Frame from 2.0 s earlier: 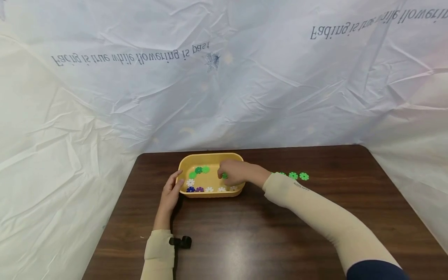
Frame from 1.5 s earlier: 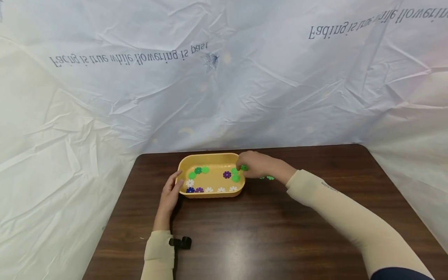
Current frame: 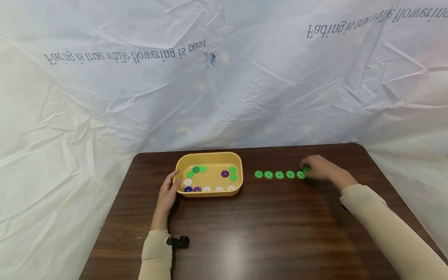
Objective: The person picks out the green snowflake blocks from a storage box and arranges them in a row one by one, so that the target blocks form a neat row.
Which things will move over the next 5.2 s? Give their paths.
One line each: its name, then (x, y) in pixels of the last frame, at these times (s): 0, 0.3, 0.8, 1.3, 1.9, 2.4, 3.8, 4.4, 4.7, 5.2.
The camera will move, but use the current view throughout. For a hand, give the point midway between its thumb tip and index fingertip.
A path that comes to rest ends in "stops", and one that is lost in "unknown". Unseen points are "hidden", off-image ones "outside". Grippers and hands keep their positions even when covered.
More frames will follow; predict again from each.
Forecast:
light green snowflake block: (307, 169) (310, 170) (312, 174) (315, 178) stops
light green snowflake block: (234, 177) (234, 177) (234, 177) (234, 177) hidden hidden (238, 173) (256, 173) (261, 180) (265, 186)
right hand: (306, 172) (309, 175) (305, 172) (241, 168) (227, 184) (227, 186) (235, 181) (253, 177) (259, 183) (264, 190)

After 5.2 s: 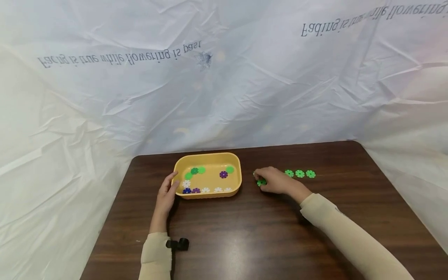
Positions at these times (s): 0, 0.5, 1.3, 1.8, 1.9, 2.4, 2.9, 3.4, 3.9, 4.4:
light green snowflake block: (230, 170) (230, 170) hidden hidden hidden hidden (257, 165) (271, 175) (274, 179) (274, 180)
right hand: (261, 185) (262, 185) (227, 175) (225, 173) (225, 173) (227, 174) (254, 170) (269, 177) (273, 182) (269, 178)

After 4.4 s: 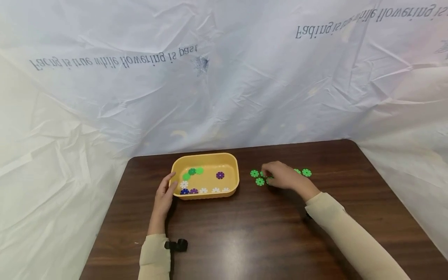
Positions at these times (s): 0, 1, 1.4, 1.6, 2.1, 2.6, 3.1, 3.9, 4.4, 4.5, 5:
light green snowflake block: (199, 170) hidden hidden hidden hidden hidden (218, 177) (248, 169) (261, 172) (265, 173) (279, 176)
right hand: (266, 180) (202, 180) (207, 185) (208, 184) (199, 181) (205, 183) (216, 181) (245, 175) (260, 176) (263, 178) (276, 180)

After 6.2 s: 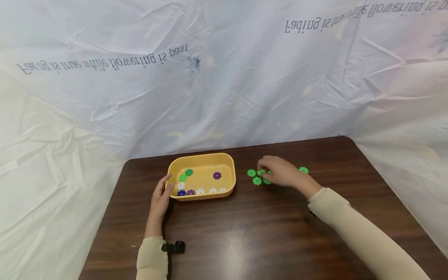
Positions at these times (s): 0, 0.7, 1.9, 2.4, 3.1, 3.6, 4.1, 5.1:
dark green snowflake block: (189, 172) (189, 172) hidden hidden (218, 178) (229, 179) (248, 175) (290, 178)
right hand: (262, 175) (198, 180) (204, 182) (199, 187) (214, 182) (225, 182) (245, 179) (289, 181)

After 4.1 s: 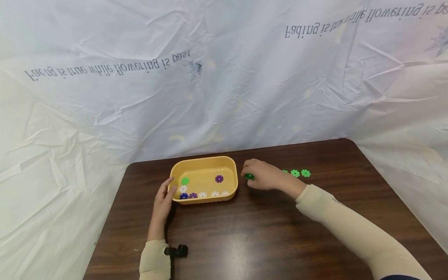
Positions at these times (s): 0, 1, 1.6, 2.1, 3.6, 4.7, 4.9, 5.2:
dark green snowflake block: (249, 177) (292, 180) stops
right hand: (246, 181) (290, 183) (292, 178) (223, 174) (201, 185) (206, 187) stops

